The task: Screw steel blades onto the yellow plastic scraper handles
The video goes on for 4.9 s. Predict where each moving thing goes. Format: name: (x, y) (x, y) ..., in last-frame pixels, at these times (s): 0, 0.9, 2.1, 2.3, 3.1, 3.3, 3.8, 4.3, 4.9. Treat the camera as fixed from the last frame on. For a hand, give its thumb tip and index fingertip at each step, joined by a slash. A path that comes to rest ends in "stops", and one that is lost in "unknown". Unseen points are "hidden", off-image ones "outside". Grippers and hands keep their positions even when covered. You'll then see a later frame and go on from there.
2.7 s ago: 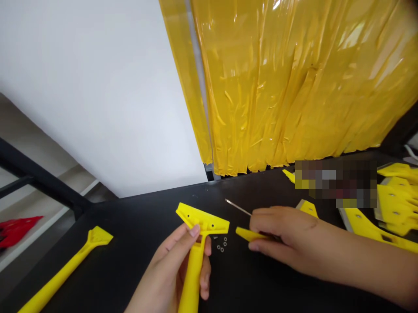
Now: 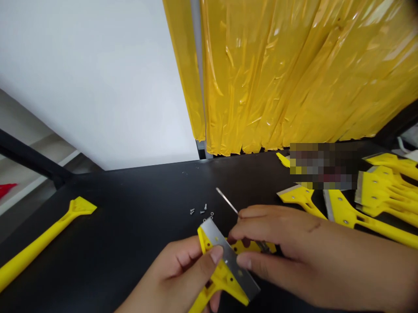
yellow plastic scraper handle: (206, 294) (193, 285) (219, 250) (198, 244) (192, 279) (192, 280) (160, 265) (162, 269) (184, 285)
yellow plastic clamp plate: (253, 248) (240, 235) hidden hidden hidden hidden hidden hidden hidden
steel scraper blade: (230, 258) (220, 241) (231, 238) (223, 208) (210, 213) (210, 214) (168, 188) (172, 193) (201, 211)
small dark-handled screwdriver: (236, 212) (242, 198) (238, 217) (246, 198) (235, 197) (235, 198) (229, 210) (232, 197) (225, 204)
left hand: (228, 243)/(225, 283) (216, 227)/(215, 263) (216, 268)/(225, 224) (210, 246)/(204, 195) (214, 229)/(213, 263) (213, 228)/(212, 265) (179, 205)/(183, 233) (182, 208)/(186, 238) (200, 226)/(207, 267)
right hand: (242, 260)/(237, 261) (231, 227)/(243, 232) (216, 268)/(232, 270) (231, 230)/(238, 240) (228, 228)/(230, 239) (228, 228)/(229, 239) (239, 223)/(211, 215) (238, 218)/(236, 224) (229, 219)/(237, 224)

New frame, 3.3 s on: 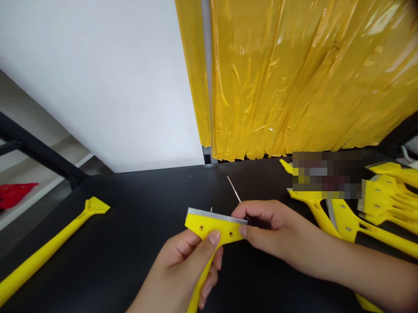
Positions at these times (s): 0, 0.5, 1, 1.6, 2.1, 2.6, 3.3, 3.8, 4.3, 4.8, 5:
yellow plastic scraper handle: (201, 275) (173, 259) (175, 263) (195, 278) (193, 274) (180, 270) (173, 261) (174, 259) (173, 260) (172, 254) (174, 254)
steel scraper blade: (217, 216) (180, 191) (184, 195) (209, 212) (206, 208) (186, 197) (178, 190) (180, 191) (180, 193) (178, 190) (180, 193)
small dark-handled screwdriver: (240, 201) (234, 213) (237, 201) (232, 207) (232, 206) (235, 204) (240, 207) (237, 212) (234, 215) (239, 209) (243, 208)
left hand: (220, 228)/(219, 263) (190, 205)/(193, 232) (193, 209)/(196, 236) (209, 226)/(215, 264) (208, 221)/(213, 259) (197, 212)/(196, 249) (188, 204)/(188, 234) (189, 206)/(188, 238) (190, 207)/(189, 236) (189, 202)/(188, 223) (192, 201)/(189, 223)
right hand: (234, 229)/(235, 239) (244, 226)/(217, 217) (242, 221)/(241, 227) (235, 220)/(243, 226) (241, 215)/(241, 231) (234, 212)/(231, 207) (233, 216)/(225, 205) (238, 220)/(233, 218) (234, 222)/(227, 218) (241, 216)/(235, 216) (247, 214)/(240, 210)

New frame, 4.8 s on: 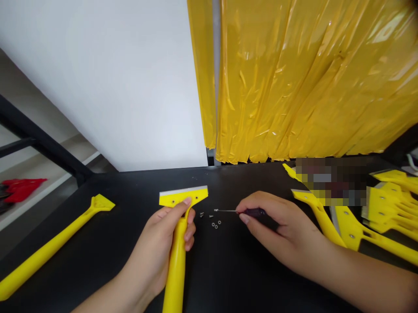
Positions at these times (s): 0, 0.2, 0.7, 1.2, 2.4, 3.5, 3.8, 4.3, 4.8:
yellow plastic scraper handle: (178, 252) (179, 253) (186, 262) (186, 263) (187, 263) (186, 265) (186, 265) (185, 269) (183, 275)
steel scraper blade: (184, 190) (186, 193) (201, 204) stops
small dark-handled screwdriver: (243, 211) (248, 210) (251, 214) (251, 215) (251, 215) (252, 222) (252, 222) (259, 236) (260, 248)
small silver screw: (216, 210) (216, 208) (213, 212) (213, 214) (214, 215) (212, 215) (211, 215) (213, 218) (214, 220)
left hand: (194, 202)/(193, 223) (197, 201)/(194, 223) (205, 211)/(204, 239) (207, 213)/(204, 241) (210, 216)/(206, 242) (208, 214)/(204, 242) (207, 215)/(204, 242) (209, 213)/(205, 248) (213, 219)/(200, 267)
right hand: (245, 218)/(239, 217) (251, 216)/(244, 212) (256, 222)/(248, 212) (258, 225)/(250, 215) (256, 227)/(248, 215) (260, 234)/(246, 228) (262, 234)/(248, 229) (273, 245)/(255, 252) (276, 252)/(271, 271)

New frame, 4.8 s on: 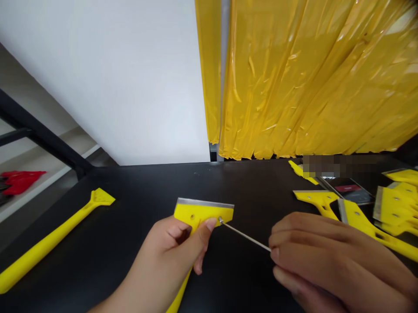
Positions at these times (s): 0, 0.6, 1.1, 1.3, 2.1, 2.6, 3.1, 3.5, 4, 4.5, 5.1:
small dark-handled screwdriver: (272, 251) (267, 242) (265, 234) (264, 240) (260, 229) (261, 231) (257, 237) (261, 230) (259, 227) stops
left hand: (217, 217)/(203, 268) (215, 217)/(201, 265) (214, 214)/(202, 261) (213, 214)/(202, 258) (214, 215)/(204, 256) (214, 215)/(204, 257) (215, 216)/(205, 256) (216, 217)/(207, 262) (214, 212)/(204, 254) stops
right hand: (289, 257)/(285, 278) (279, 241)/(279, 253) (270, 239)/(276, 241) (266, 242)/(278, 252) (268, 231)/(272, 241) (267, 238)/(263, 236) (279, 253)/(262, 254) (267, 242)/(277, 242) (263, 235)/(276, 244) (263, 235)/(274, 241) (262, 235)/(264, 236)

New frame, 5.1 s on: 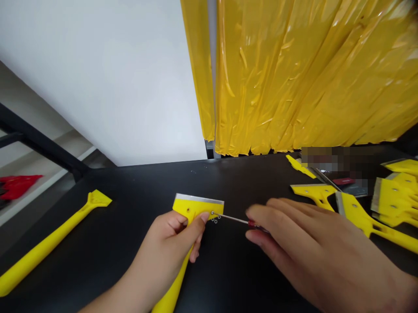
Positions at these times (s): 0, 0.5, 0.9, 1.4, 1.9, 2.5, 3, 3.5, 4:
right hand: (254, 233)/(256, 233) (256, 228)/(256, 228) (261, 224)/(255, 227) (255, 230)/(266, 243) (255, 230)/(263, 240) (253, 234)/(259, 240) (255, 231)/(267, 245) (255, 231)/(268, 241) (254, 235)/(260, 243)

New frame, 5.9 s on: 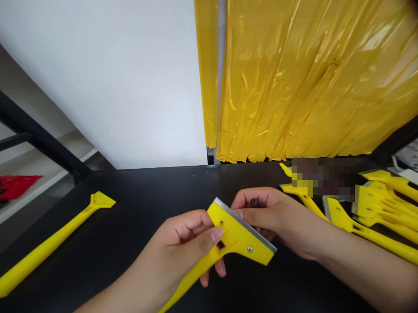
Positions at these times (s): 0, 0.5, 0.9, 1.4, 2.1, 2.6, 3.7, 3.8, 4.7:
yellow plastic scraper handle: (204, 263) (198, 259) (197, 259) (181, 228) (181, 229) (181, 228) (197, 258) stops
steel scraper blade: (246, 224) (240, 216) (241, 217) (202, 177) (198, 177) (196, 178) (227, 204) stops
small dark-handled screwdriver: (255, 203) (254, 201) (253, 200) (260, 189) (236, 214) (241, 210) (247, 202) (247, 202) (235, 232)
small silver screw: (250, 249) (244, 238) (244, 238) (211, 189) (209, 187) (206, 187) (234, 218) stops
left hand: (227, 227)/(230, 240) (223, 218)/(222, 203) (221, 220)/(225, 209) (192, 189)/(191, 194) (191, 187)/(191, 190) (188, 190)/(189, 190) (205, 208)/(211, 216) stops
right hand: (229, 211)/(235, 222) (233, 206)/(225, 219) (235, 205)/(240, 225) (242, 185)/(242, 198) (229, 214)/(228, 220) (236, 210)/(236, 217) (251, 196)/(246, 204) (250, 195)/(248, 205) (238, 253)/(243, 255)

